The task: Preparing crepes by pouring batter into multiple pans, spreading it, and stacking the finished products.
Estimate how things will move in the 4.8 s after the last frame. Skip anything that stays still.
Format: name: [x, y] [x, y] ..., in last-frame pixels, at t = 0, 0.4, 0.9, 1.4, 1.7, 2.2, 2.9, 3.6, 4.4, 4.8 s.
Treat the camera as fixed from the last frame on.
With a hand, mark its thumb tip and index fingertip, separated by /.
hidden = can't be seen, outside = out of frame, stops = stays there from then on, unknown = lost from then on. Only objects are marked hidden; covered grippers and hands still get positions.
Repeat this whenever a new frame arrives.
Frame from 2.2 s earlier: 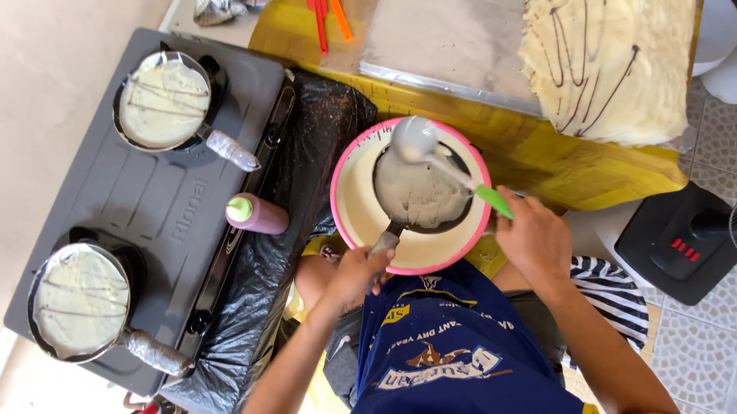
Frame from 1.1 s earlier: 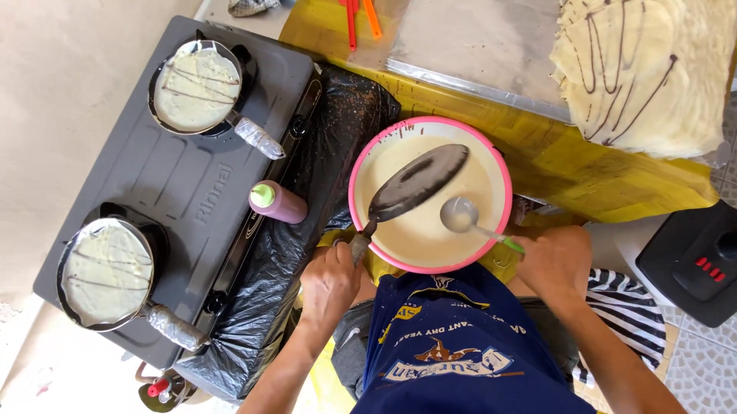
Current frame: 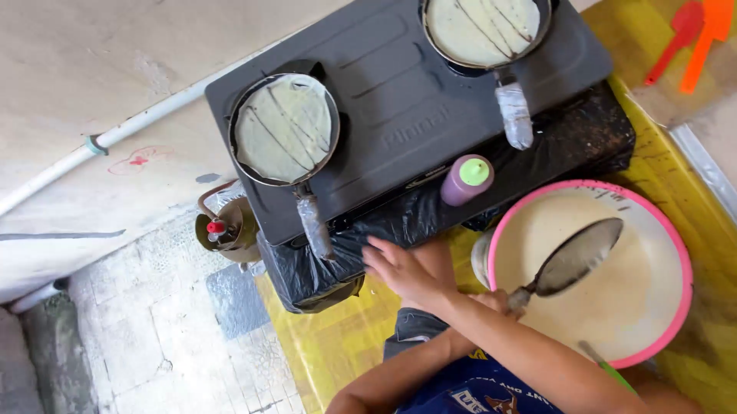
black frying pan with foil-wrapped handle: [578, 256] [599, 182] [282, 126] [288, 139] stops
black frying pan with foil-wrapped handle: [284, 129] [277, 105] [591, 142] outside outside outside [491, 175] [483, 202] [316, 174] [502, 241]
purple squeeze bottle with green cap: [466, 181] [466, 181] [466, 181] [466, 181] [466, 181] [466, 181] hidden hidden [447, 177] [580, 325]
thin crepe with chocolate lines: [283, 129] [277, 104] [583, 139] outside outside outside outside outside outside outside
thin crepe with chocolate lines: hidden [601, 177] [282, 124] [289, 140] stops
left hand: [510, 304]/[491, 302] [444, 251]/[444, 253] [305, 195]/[319, 203] [333, 249]/[328, 244] [359, 254]/[385, 275] [435, 271]/[451, 288] [496, 328]/[495, 306] [466, 330]/[463, 322] [354, 306]/[362, 308] [454, 315]/[448, 331]
right hand: [372, 256]/[368, 242] [318, 195]/[303, 201] [643, 309]/[598, 265] outside outside outside [707, 323]/[708, 315] outside [426, 192]/[463, 166] [550, 339]/[564, 300]

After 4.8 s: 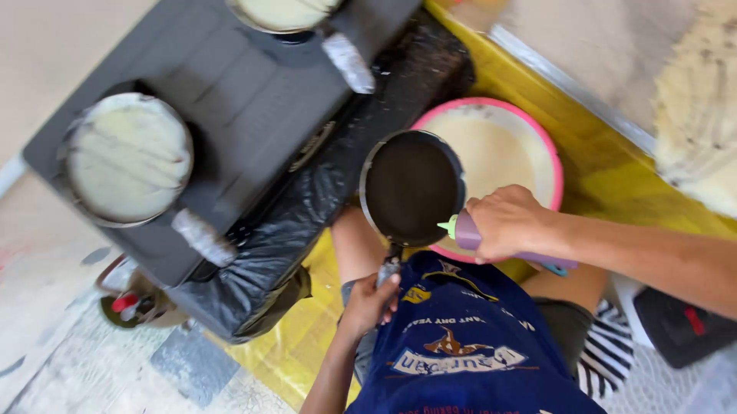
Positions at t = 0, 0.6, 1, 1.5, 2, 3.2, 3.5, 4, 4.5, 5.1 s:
black frying pan with foil-wrapped handle: [412, 189] [493, 206] [285, 160] [302, 147] [317, 136] [504, 169] [355, 200] [421, 195] [438, 197] [472, 183]
metal ladle with green handle: [550, 267] [550, 267] [550, 267] [550, 267] [550, 267] [550, 267] [550, 267] [552, 247] [554, 226] [532, 216]
purple squeeze bottle with green cap: [497, 238] [573, 254] [447, 149] [347, 167] stops
red spatula: outside outside outside outside [478, 1] [597, 216] [486, 57] [473, 15] stops
left hand: [392, 275]/[393, 292] [448, 280]/[441, 298] [333, 283]/[337, 287] unknown
right hand: [478, 261]/[480, 221] [546, 259]/[560, 228] [429, 170]/[450, 123] [458, 84]/[458, 79] [480, 52]/[479, 33] [575, 256]/[582, 235] [492, 104]/[493, 70] [493, 261]/[498, 249] [580, 244]/[582, 244] [589, 271]/[592, 244]

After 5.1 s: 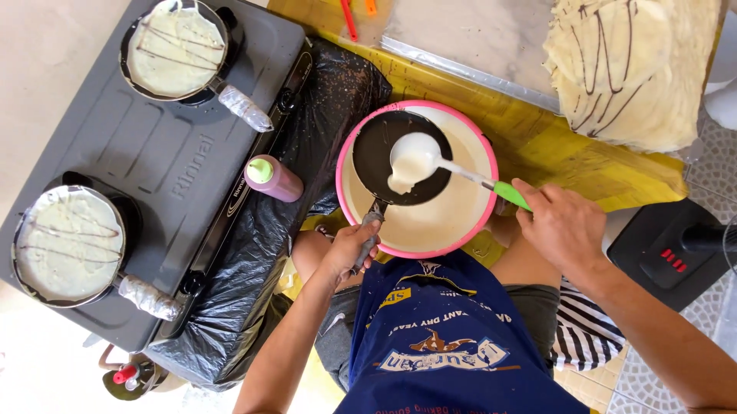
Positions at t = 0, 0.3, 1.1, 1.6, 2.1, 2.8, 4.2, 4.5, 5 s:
black frying pan with foil-wrapped handle: [402, 158] [384, 153] [436, 161] [454, 170] [461, 171] [428, 179] [175, 35] [184, 50] [186, 53]
black frying pan with foil-wrapped handle: [175, 49] [175, 49] [175, 49] [175, 49] [175, 49] [175, 49] outside [459, 68] [637, 65]
metal ladle with green handle: [458, 170] [461, 138] [462, 159] [501, 155] [518, 156] [475, 226] [489, 240] stops
thin crepe with chocolate lines: [176, 51] [176, 51] [176, 51] [176, 51] [176, 51] [176, 51] outside [457, 68] [542, 65]
left hand: [374, 221]/[376, 241] [362, 225]/[372, 244] [397, 206]/[404, 229] [410, 241]/[407, 256] [407, 251]/[409, 266] [369, 241]/[354, 250] [253, 103]/[272, 111] [237, 95]/[260, 98] [373, 204]/[413, 216]
right hand: [530, 206]/[523, 179] [533, 188]/[529, 158] [518, 206]/[520, 182] [542, 213]/[549, 188] [564, 212]/[577, 188] [504, 253]/[497, 240] [383, 52]/[354, 56] [542, 169]/[513, 168] [647, 179]/[685, 138]

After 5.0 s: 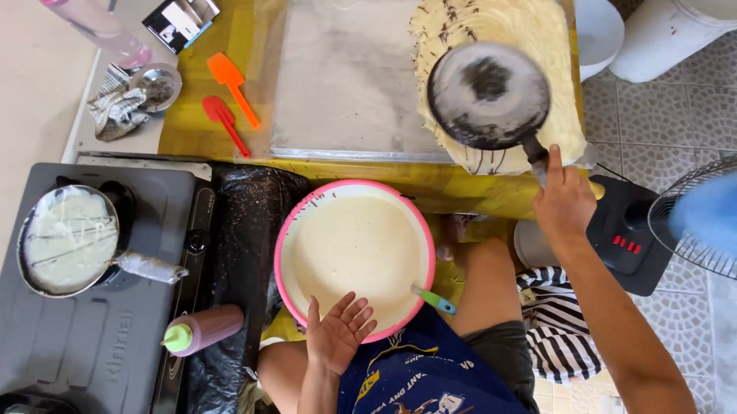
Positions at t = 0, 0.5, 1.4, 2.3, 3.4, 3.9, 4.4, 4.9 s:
black frying pan with foil-wrapped handle: [488, 95] [400, 106] [181, 372] [293, 281] [292, 278] [297, 258] [278, 260] [278, 252]
metal ladle with green handle: [432, 299] [432, 299] [432, 299] [432, 299] [414, 257] [397, 250] [325, 259] [275, 291]
purple squeeze bottle with green cap: [204, 329] [204, 329] [239, 301] [378, 248] [191, 321] stops
thin crepe with chocolate lines: [405, 124] [476, 96] stops
left hand: [305, 299]/[351, 292] [384, 297]/[375, 268] outside [336, 367]/[344, 375] [323, 357]/[324, 383] [306, 326]/[302, 344] [293, 318]/[306, 335] [325, 330]/[343, 334]
right hand: [544, 188]/[554, 147] [455, 234]/[452, 225] [248, 318]/[236, 267] [361, 264]/[378, 223] [438, 253]/[439, 252] [465, 242]/[454, 224] [417, 250]/[394, 236] [394, 267]/[357, 259]

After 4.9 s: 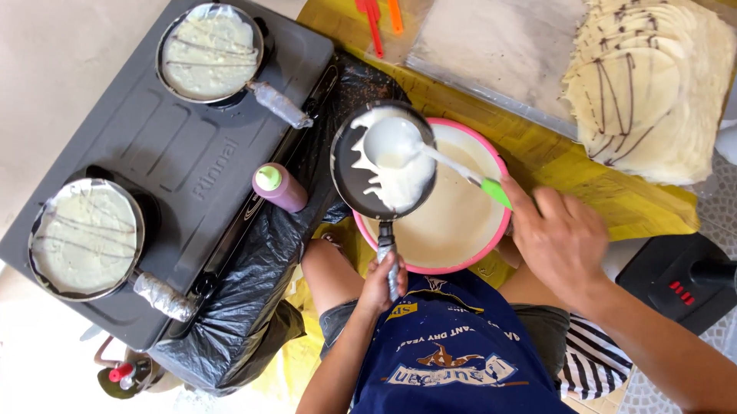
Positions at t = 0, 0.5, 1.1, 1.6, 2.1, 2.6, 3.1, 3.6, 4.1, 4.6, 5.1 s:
black frying pan with foil-wrapped handle: [86, 239] [86, 239] [86, 239] [86, 239] [86, 239] [86, 239] [86, 239] [86, 239] outside [403, 108] [696, 92]
black frying pan with foil-wrapped handle: [383, 160] [436, 182] [466, 184] [484, 171] [480, 171] [433, 177] [451, 188] [413, 200] [245, 131] [84, 225] [124, 222]
metal ladle with green handle: [447, 163] [467, 173] [521, 164] [508, 174] [529, 171] [501, 216] [487, 252] [509, 258] stops
thin crepe with chocolate lines: [85, 239] [85, 239] [85, 239] [85, 239] [85, 239] [85, 239] [85, 239] [85, 239] outside [399, 105] [513, 101]
left hand: [389, 251]/[401, 263] [402, 221]/[405, 245] [430, 274]/[431, 286] [441, 274]/[438, 281] [431, 275]/[428, 283] [379, 253]/[359, 257] [388, 250]/[369, 255] [365, 278]/[358, 280] [245, 253]/[254, 249] [165, 269]/[186, 262] [277, 305]/[317, 305]
right hand: [531, 201]/[502, 179] [529, 217]/[519, 193] [581, 220]/[576, 186] [586, 221]/[581, 192] [591, 226]/[597, 203] [540, 247]/[541, 227] [511, 273]/[499, 257] [333, 275]/[329, 260] [140, 254]/[137, 264] [498, 206]/[460, 203] [644, 212]/[680, 187]

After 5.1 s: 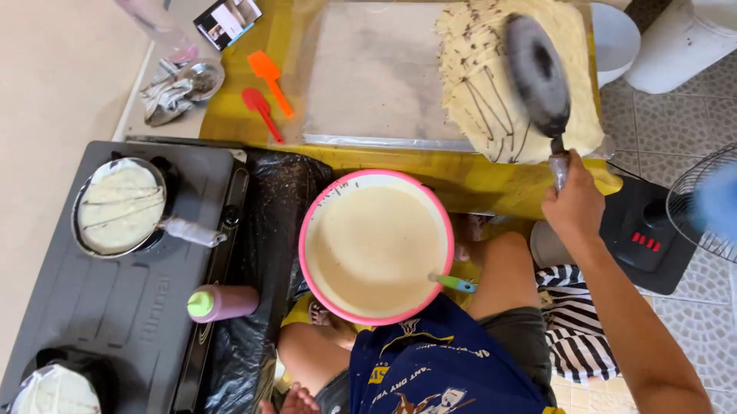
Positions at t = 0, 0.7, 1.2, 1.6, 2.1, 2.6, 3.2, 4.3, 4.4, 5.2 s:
black frying pan with foil-wrapped handle: [538, 75] [374, 71] [380, 86] outside outside outside [70, 230] [362, 247] [363, 248] outside
purple squeeze bottle with green cap: [223, 302] [223, 302] [223, 302] hidden hidden hidden hidden [403, 265] [407, 237] [207, 303]
thin crepe with chocolate lines: [366, 152] [506, 93] [506, 93] [512, 116] [510, 106] [485, 105] stops
left hand: [264, 394]/[303, 379] [362, 287]/[357, 257] [406, 216]/[393, 201] [481, 119]/[462, 107] [488, 117]/[480, 99] [485, 102]/[476, 78] [248, 334]/[260, 332] [376, 322]/[379, 336] [377, 322]/[379, 338] outside
right hand: [552, 190]/[569, 157] [433, 197]/[420, 191] [459, 164]/[465, 169] [524, 96]/[533, 87] [520, 119]/[522, 99] [545, 94]/[557, 68] [345, 258]/[323, 239] [423, 266]/[409, 232] [425, 251]/[418, 214] [230, 318]/[215, 277]

